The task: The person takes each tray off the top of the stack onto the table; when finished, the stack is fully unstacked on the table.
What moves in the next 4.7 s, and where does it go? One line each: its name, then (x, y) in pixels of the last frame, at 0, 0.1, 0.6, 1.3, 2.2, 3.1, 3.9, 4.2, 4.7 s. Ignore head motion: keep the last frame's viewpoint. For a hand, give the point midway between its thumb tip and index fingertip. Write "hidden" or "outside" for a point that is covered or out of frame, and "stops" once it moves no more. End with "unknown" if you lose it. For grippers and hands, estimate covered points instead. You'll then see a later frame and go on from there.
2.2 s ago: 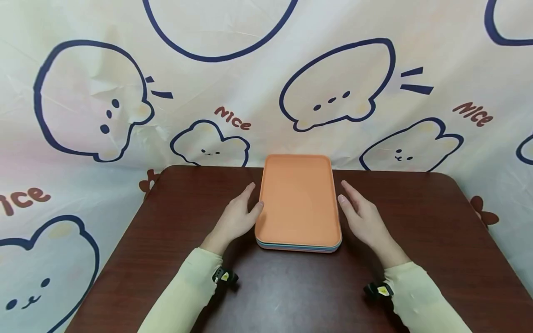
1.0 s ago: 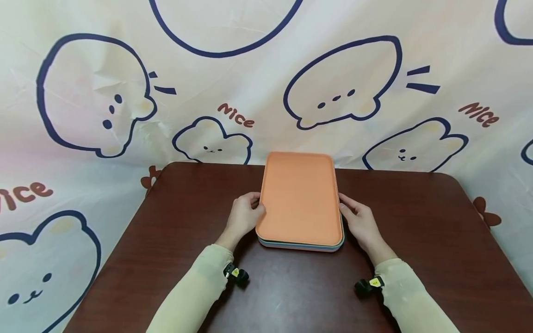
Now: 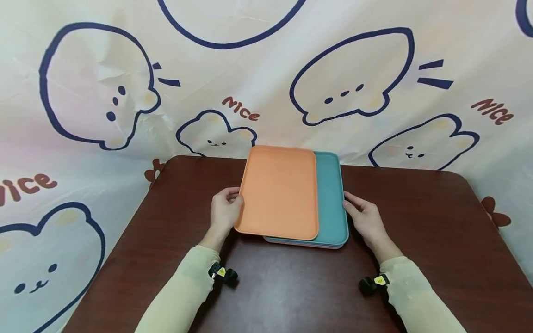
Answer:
orange tray: (279, 191) (276, 191) (260, 190) (228, 189) (205, 192) stops
left hand: (236, 192) (234, 192) (215, 191) (183, 192) (162, 193) (163, 197) (174, 187) (202, 187) (236, 187)

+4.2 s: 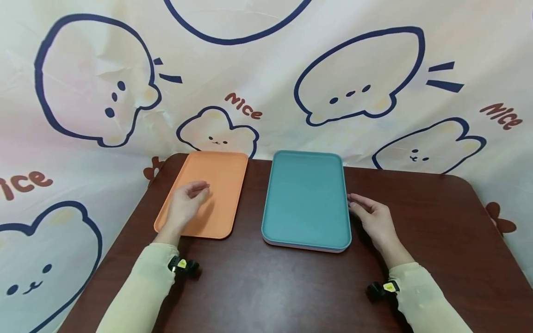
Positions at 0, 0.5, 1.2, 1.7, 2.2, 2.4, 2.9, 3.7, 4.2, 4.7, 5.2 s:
teal tray: (306, 198) (306, 198) (309, 198) (308, 198) (294, 198) (287, 197) (277, 197) (281, 195) (295, 195) (321, 196) (345, 198)
left hand: (202, 186) (237, 188) (263, 197) (262, 197) (250, 197) (243, 195) (232, 194) stops
right hand: (346, 198) (349, 197) (341, 198) (340, 200) (326, 198) (318, 198) (308, 197) (314, 194) (328, 193) (355, 193) (381, 196)

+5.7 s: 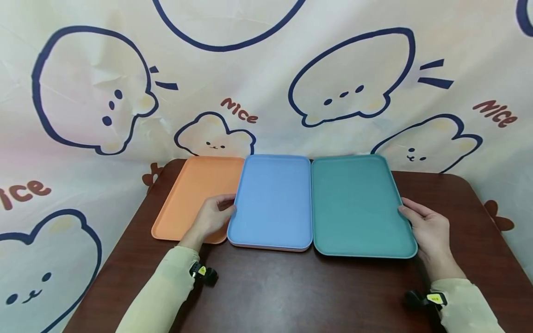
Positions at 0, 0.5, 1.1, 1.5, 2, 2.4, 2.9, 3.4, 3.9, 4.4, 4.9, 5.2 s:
blue tray: (273, 201) (273, 201) (273, 201) (273, 201) (273, 201) (273, 201) (273, 201) (273, 201) (273, 201) (282, 199) (299, 200) (313, 198)
right hand: (393, 201) (390, 205) (387, 210) (385, 202) (355, 194) (333, 192) (315, 192) (304, 197) (306, 198) (314, 192) (331, 192) (347, 191)

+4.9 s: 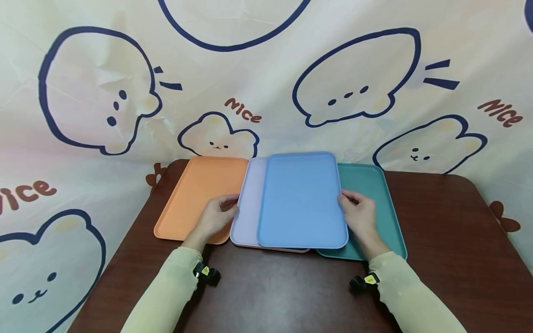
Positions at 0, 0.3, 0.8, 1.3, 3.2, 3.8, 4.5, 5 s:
blue tray: (302, 200) (317, 198) (347, 200) (375, 204) hidden (441, 218) (434, 218) (434, 218)
right hand: (335, 192) (351, 191) (384, 192) (415, 198) unknown

